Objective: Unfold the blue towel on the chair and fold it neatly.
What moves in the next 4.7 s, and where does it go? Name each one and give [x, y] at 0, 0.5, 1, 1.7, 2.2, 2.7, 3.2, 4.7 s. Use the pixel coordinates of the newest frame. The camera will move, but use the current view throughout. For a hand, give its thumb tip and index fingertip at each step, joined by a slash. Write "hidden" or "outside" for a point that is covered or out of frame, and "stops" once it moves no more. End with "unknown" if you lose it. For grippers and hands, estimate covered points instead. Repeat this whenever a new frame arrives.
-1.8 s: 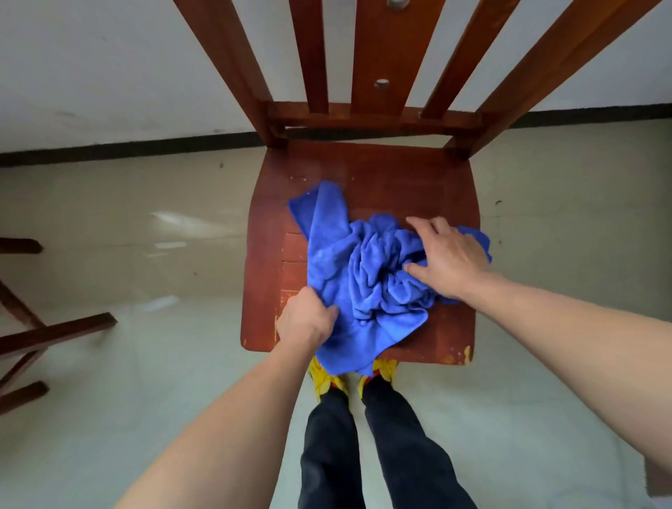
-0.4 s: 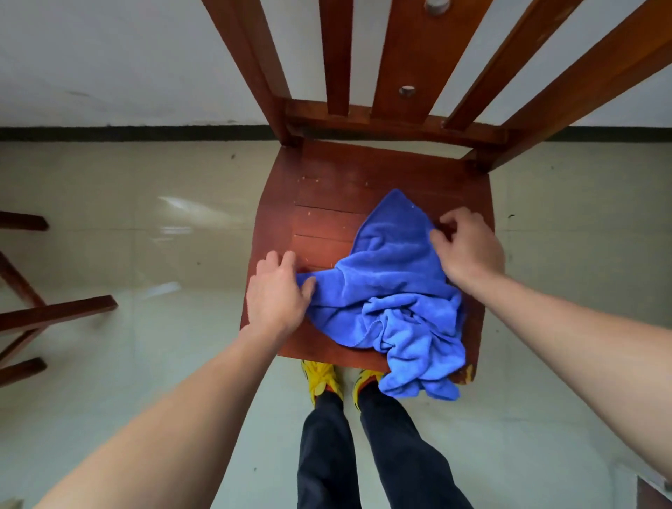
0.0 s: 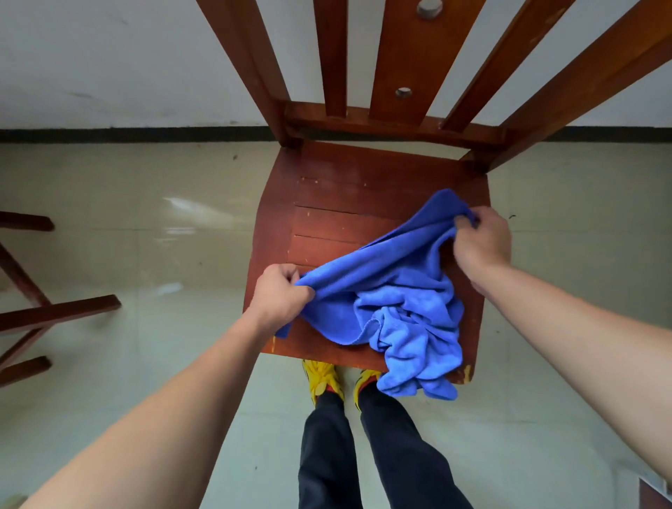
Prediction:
blue towel: [391, 289] [387, 256] [381, 250] [373, 262] [376, 253] [374, 247] [372, 254] [369, 295]
left hand: [310, 295]/[293, 291] [270, 199]/[291, 181] [334, 281]/[315, 289] [311, 201]/[299, 204] [316, 194]/[319, 178] [301, 244]/[287, 262] [306, 318]/[309, 301] [280, 370]/[266, 371]
right hand: [463, 213]/[460, 214] [496, 194]/[487, 210] [434, 263]/[442, 266] [449, 205]/[458, 208] [452, 198]/[450, 187] [465, 245]/[474, 249] [448, 299]/[445, 312] [452, 391]/[456, 387]

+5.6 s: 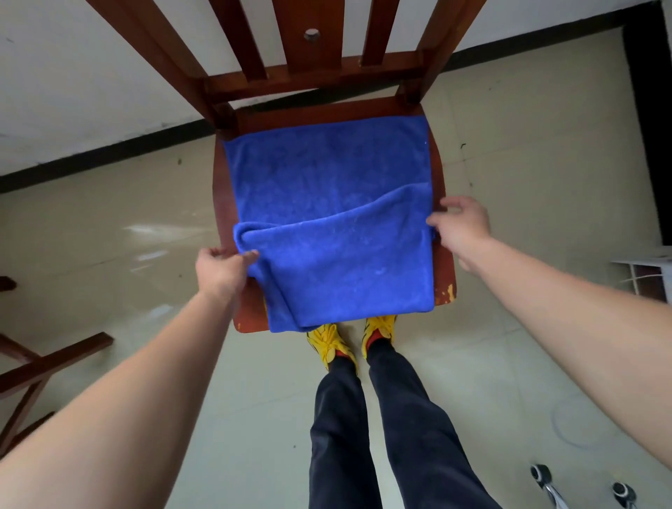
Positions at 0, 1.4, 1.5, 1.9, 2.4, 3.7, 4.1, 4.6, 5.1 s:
blue towel: [336, 226] [335, 218] [338, 227] [357, 307] [392, 454] [347, 244] [344, 232] [345, 218] [343, 215]
left hand: [256, 251]/[235, 250] [273, 309]/[260, 312] [272, 314]/[261, 319] [258, 414]/[246, 404] outside [229, 217]/[229, 228] [241, 246]/[245, 248] [230, 153]/[233, 155] [220, 141]/[228, 148]
right hand: [424, 218]/[436, 201] [430, 271]/[436, 264] [438, 277]/[454, 271] [489, 376]/[500, 373] [527, 500]/[534, 499] [459, 188]/[463, 195] [455, 240]/[459, 240] [425, 115]/[425, 119] [426, 110]/[428, 114]

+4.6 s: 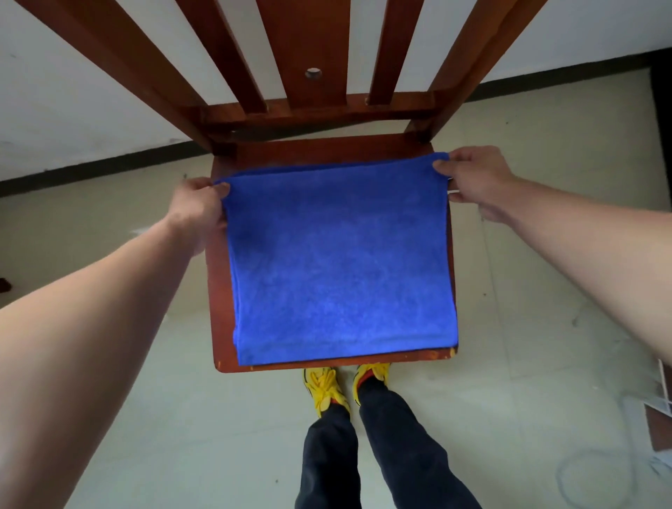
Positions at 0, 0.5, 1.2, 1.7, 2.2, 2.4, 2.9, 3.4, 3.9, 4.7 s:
blue towel: [341, 260] [340, 254] [337, 257] [333, 250] [333, 240] [332, 239] [334, 270] [339, 267] [345, 292] [342, 285]
left hand: [225, 184]/[228, 186] [217, 170]/[226, 177] [259, 340]/[243, 348] [236, 292]/[233, 303] [254, 272]/[242, 280] [254, 299]/[254, 301] [253, 348]/[248, 363] [255, 378]/[248, 391] [258, 403]/[254, 411] [230, 289]/[227, 294]
right hand: [434, 158]/[434, 162] [436, 151]/[438, 155] [443, 318]/[455, 317] [432, 301]/[444, 290] [424, 254]/[428, 262] [430, 280]/[430, 279] [436, 331]/[437, 341] [438, 362]/[445, 367] [455, 391]/[456, 387] [454, 263]/[465, 260]

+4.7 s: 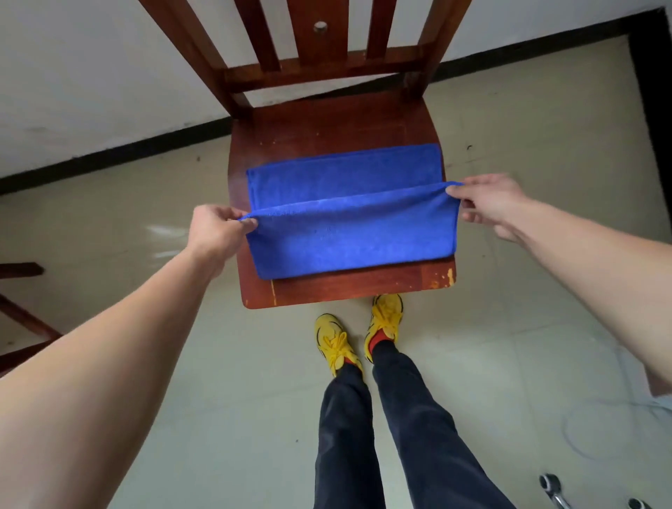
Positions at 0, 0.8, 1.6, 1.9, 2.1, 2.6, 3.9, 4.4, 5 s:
blue towel: [351, 213] [348, 199] [349, 199] [348, 199] [351, 197] [302, 202] [289, 205] [296, 206] [301, 206]
left hand: [255, 221]/[254, 223] [246, 170]/[236, 169] [291, 254]/[288, 195] [294, 252]/[284, 175] [296, 256]/[280, 171] [272, 258]/[239, 190] [275, 248]/[263, 170] stops
right hand: [446, 191]/[455, 187] [436, 137]/[445, 132] [419, 192]/[440, 185] [403, 193]/[415, 190] [419, 184]/[427, 177] [305, 193]/[319, 166] [313, 194]/[308, 186] [338, 223]/[339, 236] [348, 232]/[353, 237]

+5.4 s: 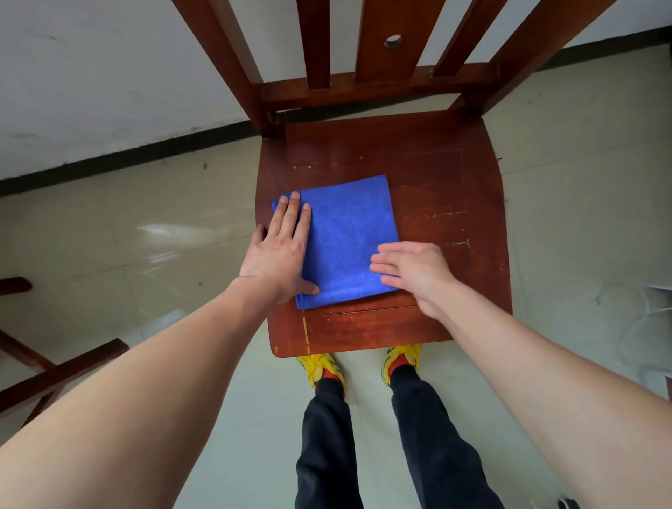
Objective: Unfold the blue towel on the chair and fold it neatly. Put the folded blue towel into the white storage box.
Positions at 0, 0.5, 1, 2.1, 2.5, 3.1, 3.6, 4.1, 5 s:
blue towel: [340, 241] [342, 240] [371, 243] [364, 269] [364, 270] [422, 321] hidden hidden hidden
left hand: [316, 290]/[303, 200] [317, 289]/[303, 199] [350, 229]/[349, 237] [315, 259]/[350, 217] [331, 250]/[364, 205] [329, 338]/[358, 316] unknown
right hand: [379, 258]/[375, 252] [375, 194]/[371, 189] [405, 265]/[416, 253] [410, 321]/[368, 304] [378, 289]/[386, 276] [470, 378]/[464, 318] unknown

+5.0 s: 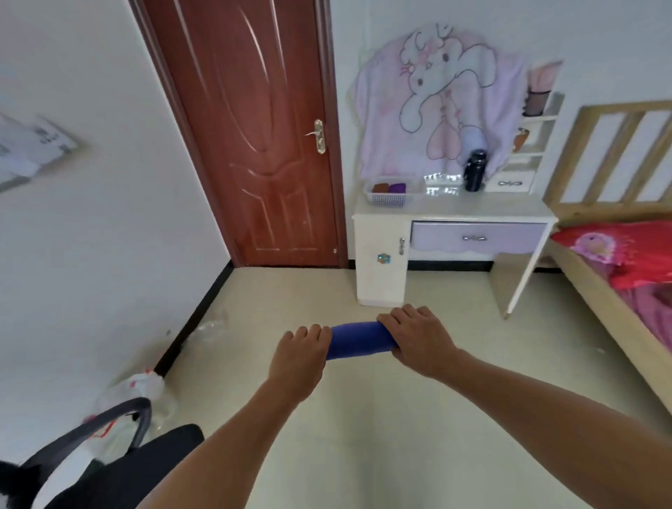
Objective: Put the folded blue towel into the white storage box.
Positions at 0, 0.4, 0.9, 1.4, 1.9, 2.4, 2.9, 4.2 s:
blue towel: [359, 339] [416, 238] [405, 186] [407, 153] [421, 154] [418, 165] [418, 165] [407, 160]
left hand: [307, 381]/[315, 354] [375, 274]/[381, 260] [379, 223]/[381, 212] [396, 184]/[395, 179] [420, 184]/[414, 185] [417, 192]/[412, 190] [419, 189]/[417, 197] [372, 191]/[366, 184]
right hand: [399, 352]/[391, 331] [439, 266]/[438, 257] [423, 211]/[419, 203] [421, 169]/[419, 164] [424, 166]/[420, 166] [419, 181]/[417, 182] [420, 184]/[414, 186] [392, 164]/[391, 166]

